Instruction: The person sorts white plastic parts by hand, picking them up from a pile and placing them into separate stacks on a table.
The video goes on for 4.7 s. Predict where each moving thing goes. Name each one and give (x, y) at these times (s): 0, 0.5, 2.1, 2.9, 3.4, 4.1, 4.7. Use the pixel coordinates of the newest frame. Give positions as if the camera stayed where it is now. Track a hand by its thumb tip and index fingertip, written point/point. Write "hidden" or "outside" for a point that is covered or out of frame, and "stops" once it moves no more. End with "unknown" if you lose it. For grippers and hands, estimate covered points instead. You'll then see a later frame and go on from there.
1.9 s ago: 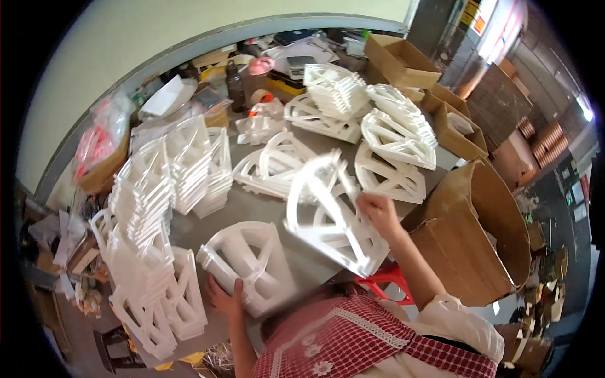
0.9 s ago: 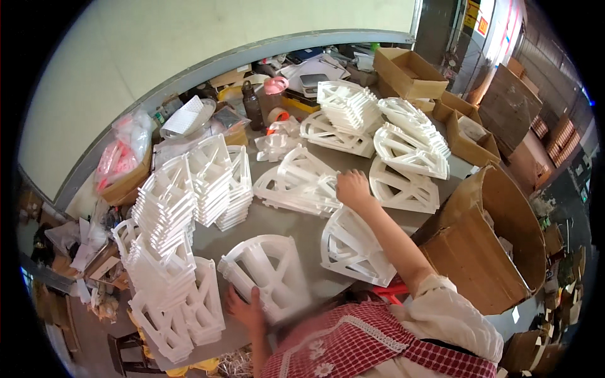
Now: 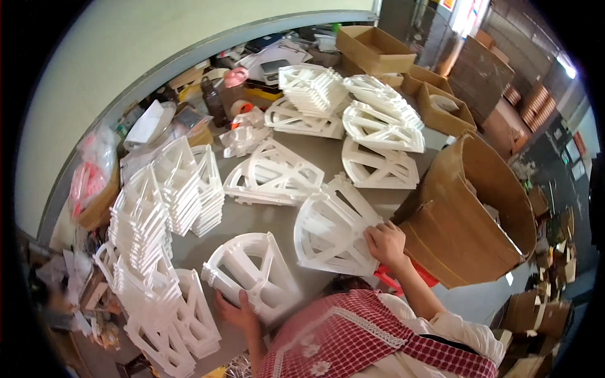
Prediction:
white plastic fan-shaped part: (284, 168) (284, 168) (284, 168) (284, 168) (259, 164) (253, 263) (250, 269)
right hand: (368, 234)/(371, 232) (374, 229)/(377, 224) (352, 212)/(358, 205) (307, 159)/(310, 155) (283, 154)/(282, 158) (267, 297)/(250, 277) (261, 283)/(247, 277)

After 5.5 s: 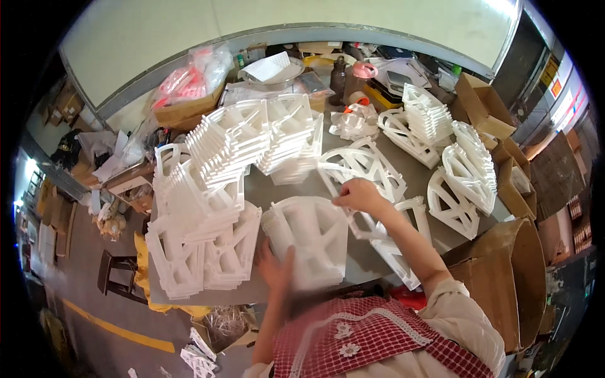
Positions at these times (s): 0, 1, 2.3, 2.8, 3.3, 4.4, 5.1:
white plastic fan-shaped part: (352, 194) (313, 231) (313, 231) (313, 231) (313, 231) hidden hidden
white plastic fan-shaped part: hidden (366, 172) (412, 232) (411, 243) (411, 243) hidden hidden
white plastic fan-shaped part: hidden hidden (377, 171) (366, 167) (387, 198) (378, 225) (425, 235)
left hand: (295, 249)/(270, 238) (298, 250)/(269, 237) (291, 251)/(266, 238) (293, 250)/(268, 238) (291, 250)/(267, 238) (283, 248)/(263, 235) (283, 246)/(262, 235)
right hand: (337, 202)/(347, 200) (349, 183)/(351, 182) (420, 227)/(418, 217) (396, 177)/(396, 175) (424, 190)/(424, 181) (388, 208)/(390, 202) (438, 246)/(437, 249)

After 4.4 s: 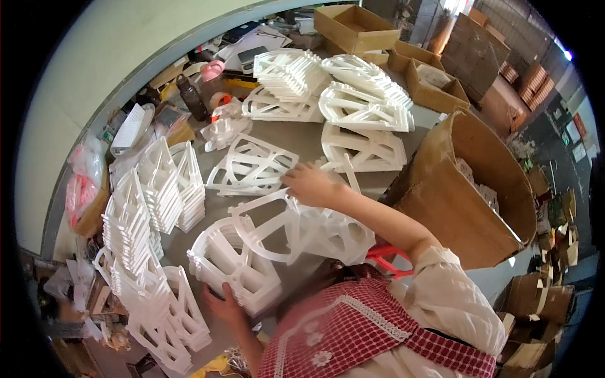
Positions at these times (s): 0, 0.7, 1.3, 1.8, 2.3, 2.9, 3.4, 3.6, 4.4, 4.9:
white plastic fan-shaped part: (284, 219) (329, 206) (331, 208) (333, 207) (323, 213) (322, 214) (306, 225) stops
white plastic fan-shaped part: hidden (262, 163) (262, 163) (262, 163) (262, 163) (262, 163) (262, 158) (243, 157) (236, 252) (243, 250)
white plastic fan-shaped part: hidden hidden hidden hidden hidden hidden hidden (232, 183) (232, 183) (249, 167)
left hand: (226, 285)/(205, 283) (225, 283)/(206, 283) (223, 285)/(205, 284) (225, 285)/(205, 285) (224, 285)/(205, 284) (228, 287)/(207, 284) (235, 280)/(211, 280) (236, 284)/(211, 286) (240, 279)/(213, 282) (238, 279)/(212, 282)
right hand: (289, 193)/(289, 185) (362, 201)/(364, 202) (371, 206)/(373, 207) (366, 198)/(369, 191) (342, 208)/(340, 206) (340, 193)/(339, 189) (287, 151)/(292, 144) (266, 152)/(261, 151) (231, 276)/(225, 257) (251, 178)/(254, 175)

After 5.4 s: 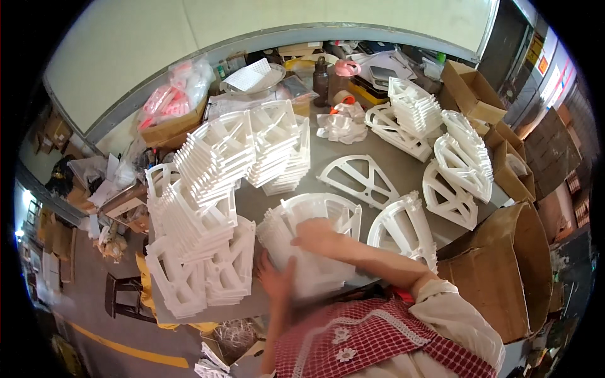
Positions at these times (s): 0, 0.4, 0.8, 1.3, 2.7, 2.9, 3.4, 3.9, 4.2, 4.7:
stack of white plastic fan-shaped parts: (309, 246) (309, 246) (309, 246) (309, 246) (309, 246) (310, 245) (314, 252) (320, 283) (319, 294) (309, 240)
white plastic fan-shaped part: (359, 180) (356, 177) (360, 148) (397, 234) (397, 237) (397, 237) hidden hidden hidden hidden
left hand: (294, 260)/(264, 252) (293, 261)/(264, 253) (289, 263)/(262, 253) (286, 262)/(261, 251) (297, 256)/(265, 249) (297, 259)/(266, 252) (302, 270)/(272, 265) (306, 317)/(291, 312) (315, 332)/(300, 322) (290, 306)/(275, 286)
right hand: (292, 245)/(304, 239) (340, 193)/(342, 188) (396, 151)/(393, 146) (417, 233)/(415, 225) (385, 260)/(384, 258) (365, 268)/(366, 265) (342, 275)/(340, 274) (350, 311)/(341, 304) (359, 326)/(347, 299) (368, 263)/(358, 264)

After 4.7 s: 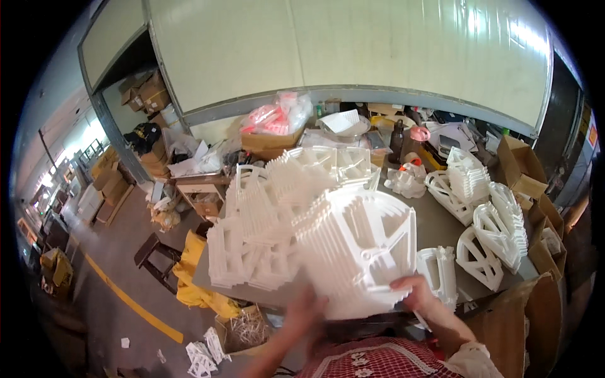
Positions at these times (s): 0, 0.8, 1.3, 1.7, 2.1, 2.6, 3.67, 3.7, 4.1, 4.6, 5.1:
stack of white plastic fan-shaped parts: (357, 250) (340, 122) (324, 149) (320, 144) stops
stack of white plastic fan-shaped parts: (437, 276) (437, 276) (437, 276) (437, 276) (437, 276) (431, 287) (418, 263) (419, 262) (409, 229) (408, 190) (405, 188)
left hand: (322, 299)/(316, 281) (310, 195)/(310, 177) (308, 199)/(311, 180) (300, 196)/(302, 177) (310, 193)/(307, 170) (397, 288)/(392, 274) (392, 300)/(391, 303) (395, 299)/(394, 301) (384, 258)/(385, 259) (391, 203)/(390, 201) (378, 266)/(378, 260)
right hand: (395, 284)/(387, 284) (374, 130)/(369, 133) (343, 146)/(341, 154) (358, 147)/(364, 154) (434, 237)/(441, 227) (453, 302)/(458, 303) (422, 289)/(438, 286) (422, 289)/(437, 286) (418, 255)/(425, 256) (417, 218)/(425, 222) (409, 270)/(409, 265)

